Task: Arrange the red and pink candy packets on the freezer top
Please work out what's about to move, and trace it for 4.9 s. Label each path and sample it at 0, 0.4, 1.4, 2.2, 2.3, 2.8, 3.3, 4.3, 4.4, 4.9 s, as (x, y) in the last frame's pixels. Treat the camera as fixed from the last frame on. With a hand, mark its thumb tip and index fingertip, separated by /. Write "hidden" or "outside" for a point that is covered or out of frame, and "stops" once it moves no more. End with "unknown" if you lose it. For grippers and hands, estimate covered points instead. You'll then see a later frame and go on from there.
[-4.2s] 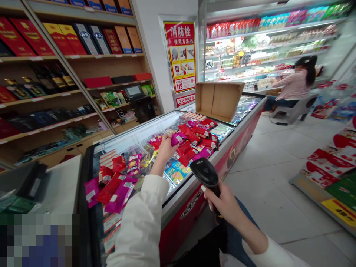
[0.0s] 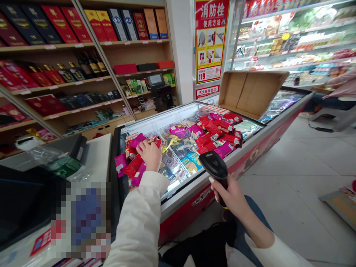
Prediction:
black barcode scanner: (215, 168) (215, 167) (213, 169) (210, 165) (210, 165) (224, 169) (235, 169) (210, 163) stops
pink candy packet: (179, 131) (181, 130) (184, 139) (189, 143) (190, 143) (165, 138) (168, 146) stops
red candy packet: hidden hidden hidden hidden hidden (207, 149) (210, 146) (187, 144) stops
left hand: (160, 145)/(153, 139) (179, 133)/(178, 124) (191, 147)/(187, 142) (197, 151)/(192, 145) (196, 149)/(192, 145) (167, 142)/(165, 134) (212, 152)/(206, 147) (192, 148)/(186, 141) stops
right hand: (209, 177)/(213, 184) (209, 177)/(213, 182) (206, 179)/(211, 185) (204, 177)/(207, 181) (204, 177)/(208, 182) (217, 180)/(221, 188) (227, 178)/(231, 188) (204, 173)/(208, 177) stops

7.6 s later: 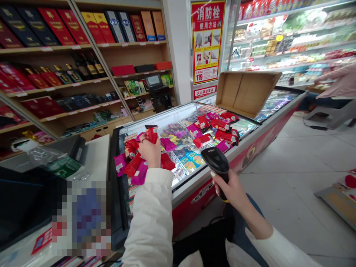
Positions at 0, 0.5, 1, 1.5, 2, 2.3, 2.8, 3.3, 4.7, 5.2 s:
black barcode scanner: (216, 162) (226, 165) (224, 163) (214, 161) (209, 162) (219, 164) (236, 168) (242, 168) (211, 163) (219, 165)
red candy packet: (151, 136) (139, 147) (139, 147) (139, 147) (139, 147) (139, 147) (139, 147) (139, 147) (139, 147) hidden
red candy packet: (202, 140) (203, 138) (198, 138) (189, 139) (190, 140) (178, 136) (155, 152) stops
pink candy packet: (222, 146) (222, 146) (222, 146) (222, 146) (222, 146) (222, 146) (222, 146) (220, 146) (195, 142) (152, 134)
left hand: (157, 139)/(145, 135) (200, 142)/(200, 133) (200, 145)/(195, 137) (197, 146)/(186, 140) (197, 147)/(188, 140) (180, 142)/(174, 132) (184, 143)/(182, 134) (221, 151)/(217, 146) (197, 145)/(191, 142) (152, 134)/(146, 130)
right hand: (210, 172)/(214, 179) (219, 175)/(222, 182) (217, 172)/(221, 180) (208, 172)/(212, 175) (204, 173)/(206, 175) unknown

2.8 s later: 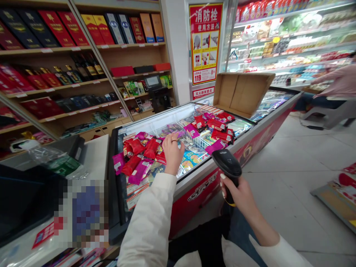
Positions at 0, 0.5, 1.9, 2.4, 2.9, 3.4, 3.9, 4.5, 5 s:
black barcode scanner: (228, 165) (234, 165) (205, 161) (212, 162) (215, 161) (216, 161) (207, 160) (201, 168) (202, 168)
pink candy packet: (215, 148) (215, 145) (190, 141) (149, 134) (146, 144) stops
pink candy packet: (192, 131) (192, 131) (192, 131) (192, 131) (192, 131) (188, 135) (182, 139) stops
left hand: (180, 143)/(178, 134) (216, 150)/(213, 145) (193, 144)/(187, 142) (149, 133)/(144, 130) (190, 131)/(184, 129) unknown
right hand: (219, 174)/(222, 184) (226, 173)/(228, 182) (200, 172)/(203, 176) (205, 172)/(210, 179) (209, 169)/(213, 176) (209, 169)/(214, 177) (202, 169)/(206, 172) (200, 179)/(203, 180) (200, 179)/(203, 180)

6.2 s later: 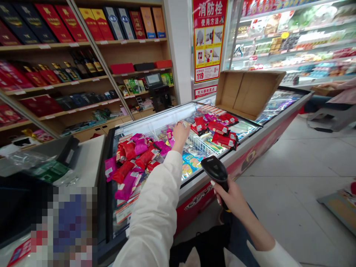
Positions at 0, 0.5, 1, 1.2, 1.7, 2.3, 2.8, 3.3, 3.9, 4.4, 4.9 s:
black barcode scanner: (216, 171) (221, 171) (214, 175) (212, 175) (199, 177) (200, 177) (210, 175) (222, 172) (212, 175) (203, 173) (208, 176)
red candy packet: (200, 123) (189, 127) (177, 131) (181, 136) (180, 145) (179, 143) (167, 139) (157, 136) stops
red candy packet: hidden hidden (197, 130) (197, 130) (197, 130) (197, 130) (197, 130) (197, 128) (189, 147) (187, 151) (177, 148)
right hand: (210, 181)/(215, 186) (215, 180)/(219, 186) (208, 185)/(212, 190) (206, 186)/(210, 191) (195, 190)/(199, 190) (197, 191)/(201, 192) (206, 187)/(210, 190) (217, 181)/(220, 186) (207, 187)/(211, 190) (199, 187)/(202, 187) (204, 189)/(208, 191)

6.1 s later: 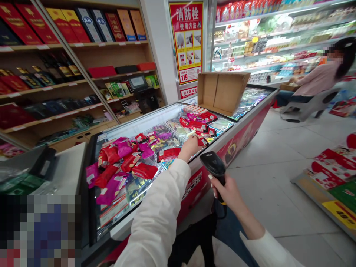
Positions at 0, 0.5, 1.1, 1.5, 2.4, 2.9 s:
black barcode scanner: (214, 166) (199, 166) (183, 163) (187, 164) (215, 161) (207, 163)
red candy packet: (200, 141) (169, 144) (169, 145) (166, 144) (167, 150) (167, 150)
red candy packet: hidden (197, 127) (197, 127) (197, 127) (200, 127) (185, 136)
left hand: (203, 147)/(199, 141) (176, 144)/(169, 141) (175, 147)/(172, 142) (173, 144)/(164, 138) (196, 131)/(202, 121) (190, 139)/(183, 135)
right hand: (208, 175)/(213, 180) (194, 177)/(199, 181) (180, 175)/(183, 176) (182, 176)/(186, 177) (209, 168)/(213, 176) (201, 171)/(205, 177)

